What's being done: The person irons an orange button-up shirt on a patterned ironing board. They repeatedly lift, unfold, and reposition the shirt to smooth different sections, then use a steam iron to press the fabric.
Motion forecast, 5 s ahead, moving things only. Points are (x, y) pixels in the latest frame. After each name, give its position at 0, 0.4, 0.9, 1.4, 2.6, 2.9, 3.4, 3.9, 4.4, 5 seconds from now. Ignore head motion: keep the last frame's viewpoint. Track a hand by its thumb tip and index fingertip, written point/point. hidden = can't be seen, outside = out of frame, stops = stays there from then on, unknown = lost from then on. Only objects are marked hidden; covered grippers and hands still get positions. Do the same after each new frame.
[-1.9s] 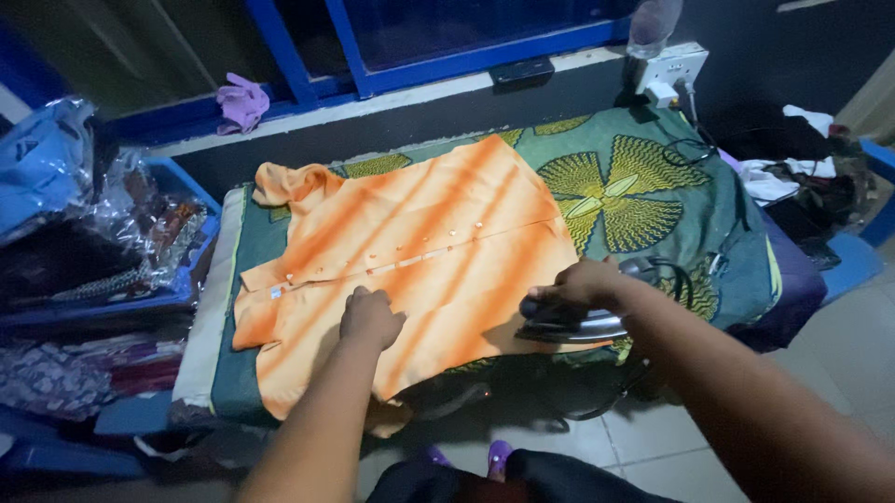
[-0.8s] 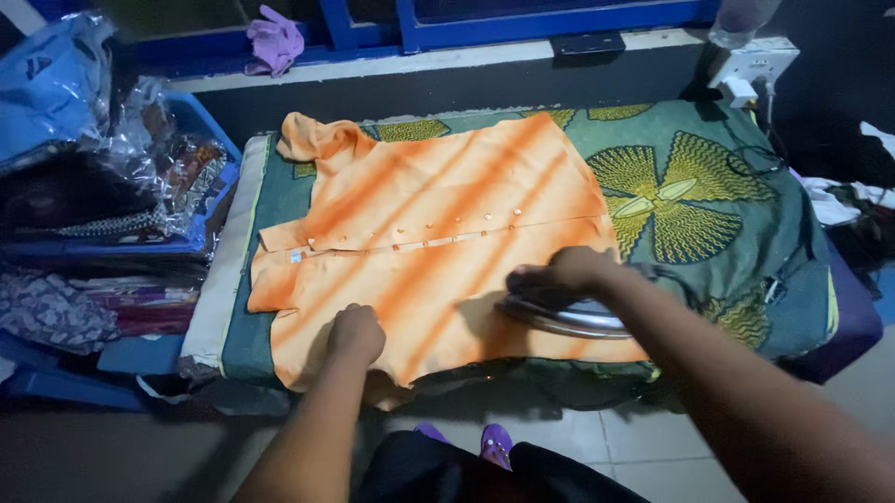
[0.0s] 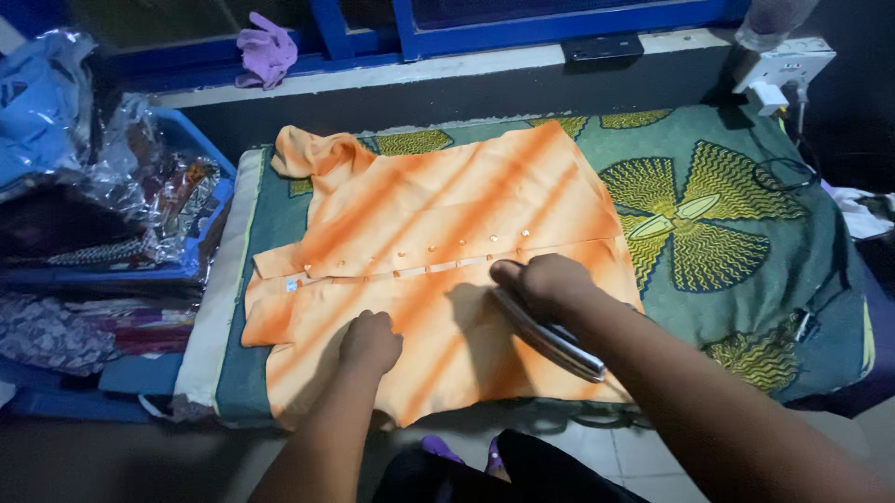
steam iron: (554, 324) (640, 294) (654, 298) (657, 285) (625, 302) (578, 323) (579, 331) (562, 318) (464, 344) (443, 323)
left hand: (401, 339)/(387, 329) (429, 319)/(419, 307) (473, 303)/(463, 291) (470, 301)/(462, 291) (401, 339)/(387, 317) (404, 344)/(388, 321) (400, 345)/(386, 322) (380, 335)/(384, 322) (344, 330)/(348, 319) (308, 316)/(314, 309)
right hand: (494, 269)/(527, 290) (609, 228)/(627, 252) (623, 224)/(643, 259) (640, 210)/(664, 245) (593, 228)/(603, 254) (546, 251)/(563, 275) (542, 259)/(567, 287) (523, 253)/(553, 279) (415, 324)/(451, 323) (394, 280)/(432, 296)

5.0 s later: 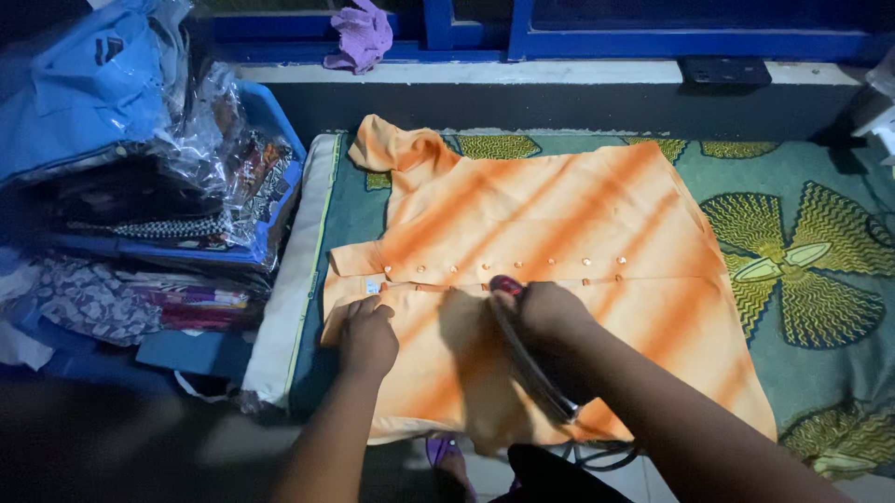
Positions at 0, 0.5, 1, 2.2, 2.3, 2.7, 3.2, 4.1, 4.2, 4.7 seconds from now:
steam iron: (543, 349) (471, 344) (431, 330) (412, 348) (410, 351) (406, 353) (387, 364) (405, 388) (409, 387) (420, 390)
left hand: (387, 321)/(392, 315) (366, 309)/(369, 298) (354, 317)/(331, 309) (339, 297)/(332, 289) (340, 297)/(333, 288) (343, 311)/(333, 303) (337, 303)/(331, 293) (333, 308)/(336, 305) (329, 308)/(335, 308) (316, 305)/(326, 307)
right hand: (495, 298)/(527, 318) (425, 296)/(461, 313) (381, 287)/(419, 302) (353, 333)/(396, 335) (351, 335)/(394, 336) (344, 343)/(388, 343) (316, 361)/(363, 357) (347, 404)/(390, 381) (353, 406)/(390, 381) (365, 402)/(404, 384)

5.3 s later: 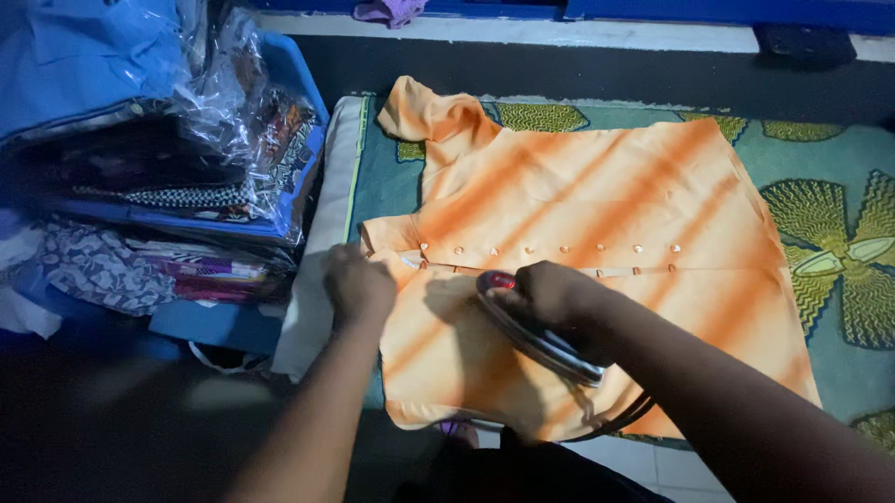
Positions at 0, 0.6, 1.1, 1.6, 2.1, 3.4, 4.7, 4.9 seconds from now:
steam iron: (544, 328) (592, 324) (640, 325) (670, 329) (795, 356) (803, 331) (873, 337) (854, 348)
left hand: (380, 266)/(362, 253) (470, 300)/(474, 284) (469, 294)/(470, 283) (530, 296)/(528, 289) (534, 287)/(526, 283) (609, 301)/(595, 285) stops
right hand: (490, 299)/(513, 307) (543, 285)/(572, 305) (593, 278)/(618, 303) (630, 278)/(652, 300) (768, 287)/(790, 317) (782, 254)/(795, 287) (868, 259)/(867, 304) (830, 275)/(831, 306)

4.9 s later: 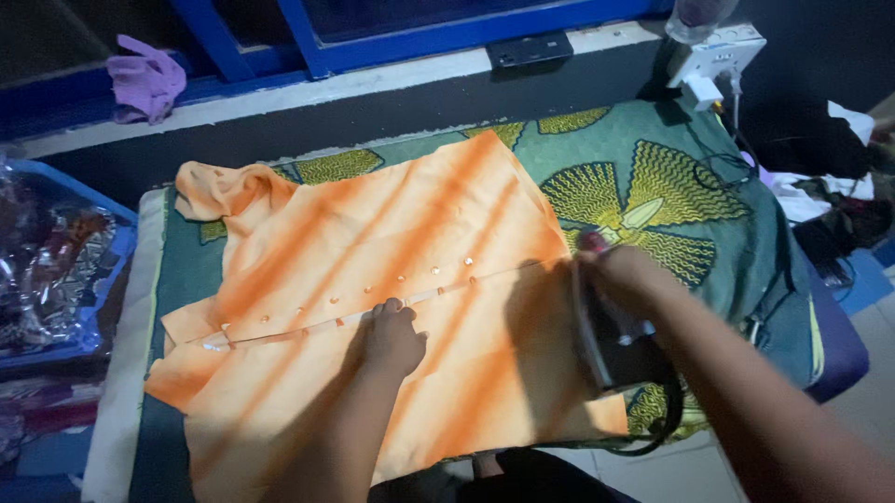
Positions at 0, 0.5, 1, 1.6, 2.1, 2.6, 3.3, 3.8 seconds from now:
steam iron: (621, 316) (573, 345) (530, 369) (517, 369) (557, 363) (562, 346) (438, 406) (439, 390)
left hand: (424, 340)/(412, 322) (415, 356)/(406, 328) (420, 378)/(407, 353) (418, 378)/(406, 351) (415, 373)/(403, 353) (392, 372)/(389, 358) (315, 421)/(297, 391) (305, 428)/(292, 390)
right hand: (581, 257)/(601, 280) (533, 284)/(561, 304) (484, 314)/(517, 330) (463, 319)/(498, 330) (507, 306)/(539, 319) (517, 290)/(548, 307) (381, 354)/(415, 362) (391, 330)/(422, 337)

